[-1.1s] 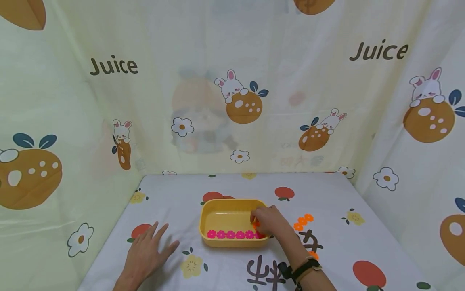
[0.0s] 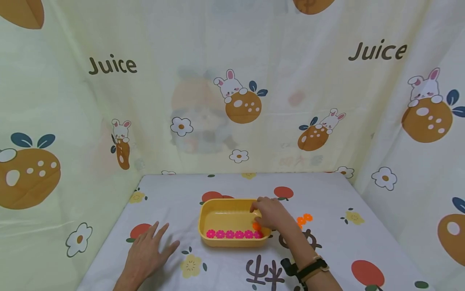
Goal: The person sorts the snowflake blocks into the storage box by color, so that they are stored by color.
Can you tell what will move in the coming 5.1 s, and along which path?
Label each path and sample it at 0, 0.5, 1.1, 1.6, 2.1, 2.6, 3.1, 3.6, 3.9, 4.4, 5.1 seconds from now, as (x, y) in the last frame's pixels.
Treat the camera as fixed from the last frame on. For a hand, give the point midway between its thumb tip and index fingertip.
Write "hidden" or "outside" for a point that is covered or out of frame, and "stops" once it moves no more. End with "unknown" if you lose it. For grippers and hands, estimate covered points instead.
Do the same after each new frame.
orange snowflake block: (308, 217) (308, 217) (308, 217) (308, 217) (308, 217) (309, 216) (308, 205) (299, 204) (285, 203) (261, 205) (247, 213)
right hand: (260, 215) (273, 205) (307, 198) (311, 207) (311, 213) (312, 213) (311, 203) (302, 202) (289, 202) (266, 205) (253, 212)

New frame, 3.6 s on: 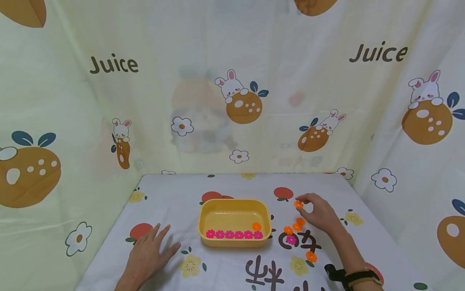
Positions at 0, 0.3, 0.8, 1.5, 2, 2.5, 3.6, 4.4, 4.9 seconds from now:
orange snowflake block: (299, 205) (285, 204) (261, 206) (247, 214) (246, 220) (247, 224) stops
right hand: (302, 202) (289, 203) (266, 205) (252, 213) (251, 221) (251, 224) (254, 211) (289, 202) (300, 210)

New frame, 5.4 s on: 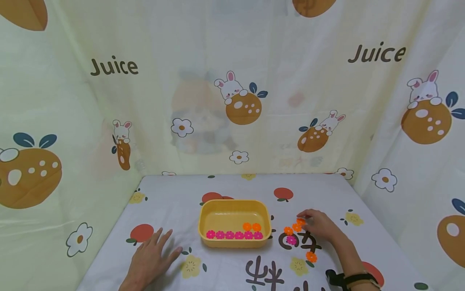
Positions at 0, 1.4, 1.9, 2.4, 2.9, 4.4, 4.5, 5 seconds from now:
orange snowflake block: (301, 221) (305, 220) (297, 212) (275, 207) (255, 210) (238, 223) stops
left hand: (186, 238) (180, 207) (182, 207) unknown
right hand: (305, 220) (306, 219) (300, 210) (278, 206) (259, 210) (243, 223) stops

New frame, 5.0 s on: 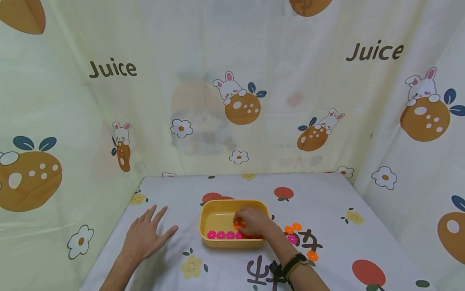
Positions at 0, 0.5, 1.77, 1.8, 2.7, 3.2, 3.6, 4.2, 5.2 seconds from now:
orange snowflake block: (296, 227) (296, 227) (296, 227) (296, 227) (296, 227) (296, 227) (296, 226) (297, 225) (286, 212)
right hand: (243, 225) (243, 222) (260, 211) (261, 211) (291, 208) (298, 217) (299, 224) (300, 224) (289, 211)

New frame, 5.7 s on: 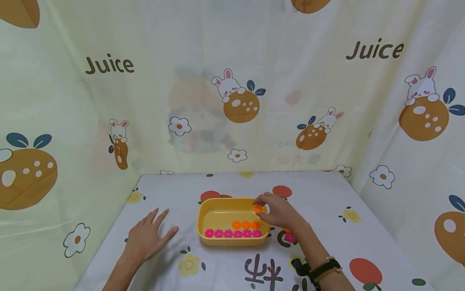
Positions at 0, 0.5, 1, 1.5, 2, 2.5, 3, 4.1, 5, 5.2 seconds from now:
orange snowflake block: (258, 209) (240, 212) (231, 215) (228, 220) (227, 223) stops
right hand: (263, 209) (245, 212) (236, 214) (233, 219) (232, 223) (233, 224) (233, 222) (245, 208) (285, 211) (291, 213)

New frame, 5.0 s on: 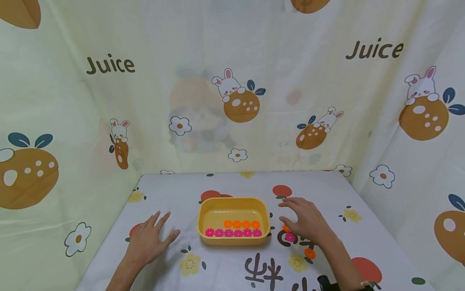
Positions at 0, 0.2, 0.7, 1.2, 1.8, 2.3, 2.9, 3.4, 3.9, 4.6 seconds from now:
orange snowflake block: (310, 254) (310, 254) (310, 254) (310, 254) (310, 253) (303, 233) (288, 220) (250, 215) (225, 212) (219, 219)
right hand: (285, 211) (291, 212) (297, 224) (309, 249) (310, 250) (304, 232) (290, 220) (254, 215) (230, 211) (224, 219)

